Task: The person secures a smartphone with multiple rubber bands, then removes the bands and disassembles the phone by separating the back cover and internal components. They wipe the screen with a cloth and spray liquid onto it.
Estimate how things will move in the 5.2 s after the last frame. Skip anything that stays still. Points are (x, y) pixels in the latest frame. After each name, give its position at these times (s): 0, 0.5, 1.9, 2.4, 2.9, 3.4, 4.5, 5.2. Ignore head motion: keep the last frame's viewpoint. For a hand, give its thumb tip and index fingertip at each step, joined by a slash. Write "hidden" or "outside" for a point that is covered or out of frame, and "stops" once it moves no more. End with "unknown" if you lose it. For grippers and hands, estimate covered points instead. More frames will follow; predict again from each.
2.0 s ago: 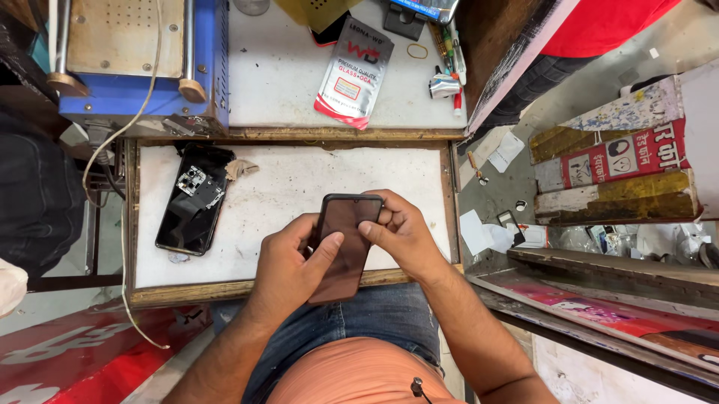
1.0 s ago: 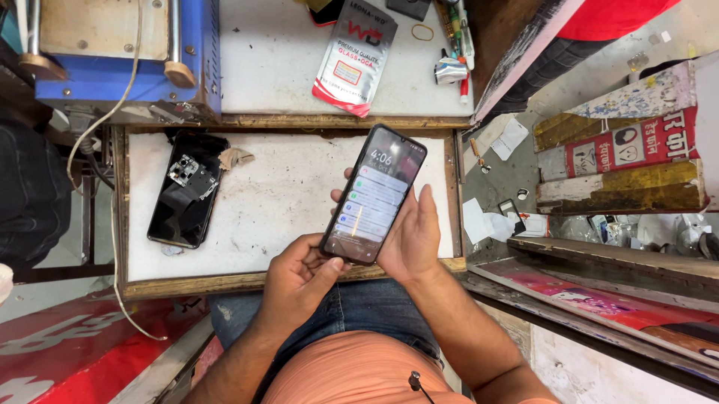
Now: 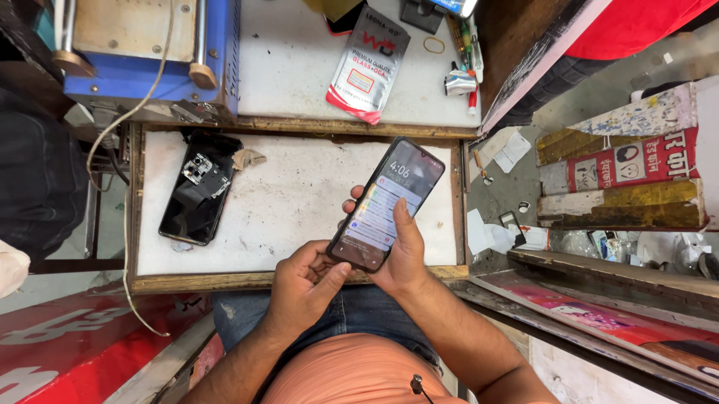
black smartphone with intact screen: (386, 204) (369, 227) (311, 250) (306, 256) (302, 239) (306, 232) (310, 235) (302, 231)
left hand: (345, 269)/(347, 252) (303, 271)/(304, 252) (283, 263)/(274, 243) (309, 261)/(295, 247) (310, 240)/(300, 232) (313, 231)/(303, 222) (318, 235)/(308, 227) (310, 231)/(301, 222)
right hand: (406, 202)/(369, 189) (415, 205)/(411, 184) (346, 233)/(333, 232) (319, 255)/(313, 247) (354, 185)/(343, 180) (412, 0)/outside (477, 128)/(463, 146) (437, 40)/(441, 36)

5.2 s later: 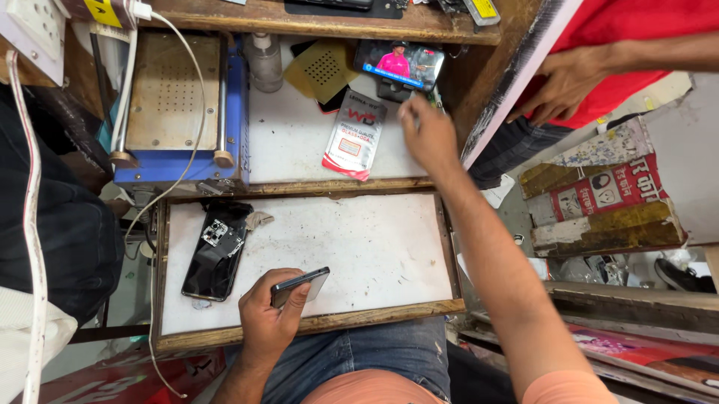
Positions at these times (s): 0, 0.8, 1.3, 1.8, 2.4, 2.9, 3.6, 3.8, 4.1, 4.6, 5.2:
black smartphone with intact screen: (301, 285) (299, 276) (298, 272) (295, 272) stops
right hand: (403, 114)/(406, 110) outside outside outside outside outside (420, 9)/(423, 3) (409, 15)/(414, 11) outside outside outside

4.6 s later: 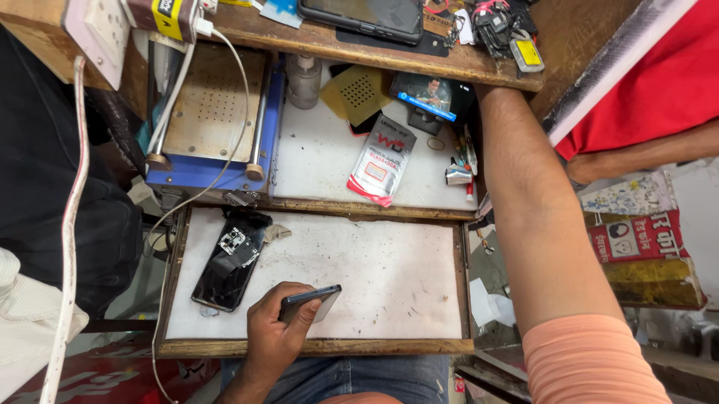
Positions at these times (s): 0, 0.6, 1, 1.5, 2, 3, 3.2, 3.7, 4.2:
black smartphone with intact screen: (311, 303) (307, 304) (304, 318) (307, 326) (314, 332) (351, 356) (313, 302) (402, 328) (384, 307)
red rubber band: hidden hidden hidden hidden (439, 191) (395, 302) (326, 307) (406, 326) (394, 305)
left hand: (318, 301)/(310, 293) (315, 303)/(306, 295) (312, 317)/(305, 306) (315, 323)/(307, 313) (320, 317)/(313, 304) (360, 328)/(358, 318) (280, 263)/(267, 244) (409, 344)/(400, 329) (389, 307)/(385, 295)
right hand: (465, 14)/(466, 14) (464, 28)/(464, 30) (421, 164)/(422, 162) (436, 179)/(438, 166) (438, 191)/(442, 176) (418, 326)/(410, 317) (380, 389)/(386, 380) (459, 306)/(387, 286) (396, 311)/(392, 294)

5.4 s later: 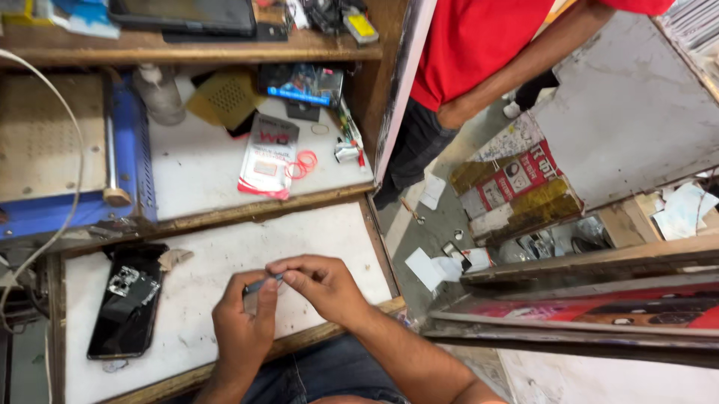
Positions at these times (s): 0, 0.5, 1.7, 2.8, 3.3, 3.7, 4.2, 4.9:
black smartphone with intact screen: (263, 284) (268, 280) (278, 285) (230, 324) (197, 313) (210, 317) (228, 310) (236, 327)
red rubber band: (271, 276) (278, 275) hidden (218, 333) (186, 317) (200, 317) (218, 305) (221, 321)
red rubber band: hidden hidden hidden hidden hidden hidden (308, 196) (317, 269)
left hand: (272, 283)/(266, 280) (279, 277)/(274, 275) (276, 288)/(269, 283) (211, 304)/(198, 296) (212, 308)/(184, 292) (224, 310)/(200, 292) (242, 306)/(224, 287) (242, 326)/(242, 288)
right hand: (288, 278)/(277, 271) (290, 273)/(280, 268) (304, 282)/(293, 275) (287, 340)/(273, 327) (311, 219)/(310, 207) (288, 181)/(291, 176) (310, 185)/(309, 191) (383, 237)/(379, 235)

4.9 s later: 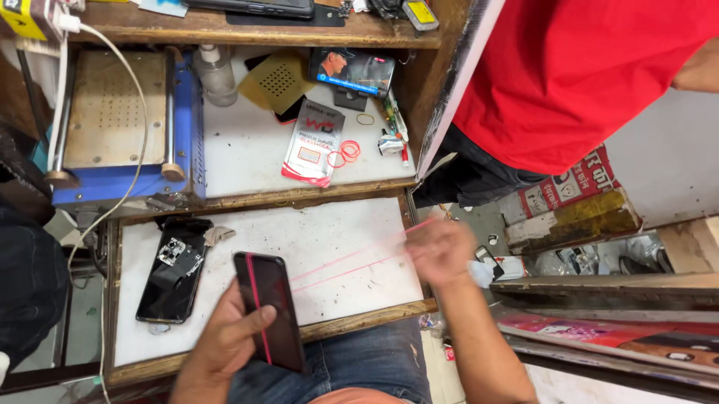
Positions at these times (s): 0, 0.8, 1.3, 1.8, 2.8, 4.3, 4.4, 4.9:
black smartphone with intact screen: (271, 311) (265, 253) (277, 261) (330, 274) (312, 294) (312, 271) (315, 277) (315, 304)
red rubber band: (257, 303) (248, 254) (260, 266) (325, 274) (310, 290) (307, 256) (311, 266) (312, 309)
red rubber band: (354, 263) (276, 259) (292, 261) (343, 263) (317, 287) (315, 284) (321, 290) (326, 280)
left hand: (277, 310)/(279, 273) (276, 254)/(248, 221) (288, 265)/(261, 239) (327, 289)/(318, 271) (309, 295)/(300, 259) (253, 278)/(251, 247) (256, 278)/(256, 251) (298, 255)/(301, 247)
right hand: (424, 237)/(420, 235) (324, 331)/(314, 326) (402, 250)/(351, 254) (357, 250)/(341, 255) (340, 250)/(332, 241) (355, 235)/(344, 224) (359, 236)/(351, 226) (319, 239)/(319, 233)

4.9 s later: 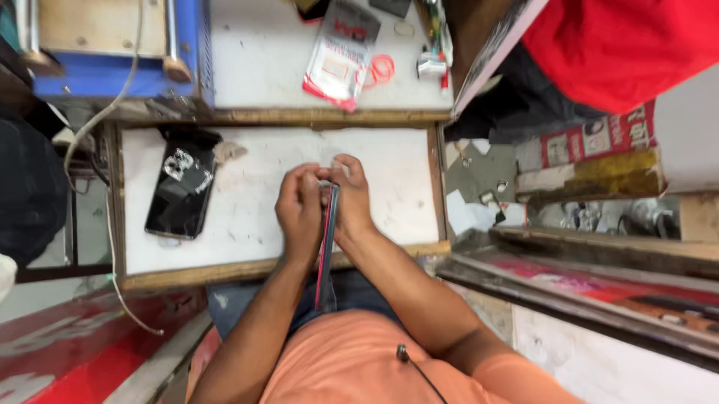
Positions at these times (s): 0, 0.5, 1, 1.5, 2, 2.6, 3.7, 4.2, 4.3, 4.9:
black smartphone with intact screen: (328, 233) (342, 195) (324, 203) (329, 198) (327, 192) (292, 206) (292, 207) (313, 255) (307, 247) (325, 229)
red rubber band: (325, 238) (344, 190) (319, 189) (325, 179) (325, 175) (295, 196) (311, 205) (323, 260) (321, 254) (340, 235)
red rubber band: (344, 211) (348, 202) (327, 216) (329, 212) (324, 210) (287, 224) (273, 199) (297, 239) (292, 235) (313, 212)
red rubber band: (366, 77) (366, 77) (366, 77) (366, 77) (366, 77) (366, 77) (344, 139) (349, 188) (351, 198) (387, 171)
left hand: (316, 182)/(318, 173) (317, 235)/(319, 210) (276, 208)/(274, 180) (279, 215)/(269, 198) (287, 225)/(270, 208) (240, 212)/(238, 204) (293, 208)/(285, 180) (307, 248)/(320, 211) (304, 245)/(313, 210) (327, 223)/(327, 206)
right hand: (336, 166)/(337, 160) (391, 139)/(368, 138) (368, 166)/(353, 160) (378, 171)/(365, 165) (378, 177)/(363, 171) (329, 206)/(326, 199) (354, 138)/(351, 143) (342, 213)/(344, 221) (392, 175)/(367, 191) (458, 150)/(427, 146)

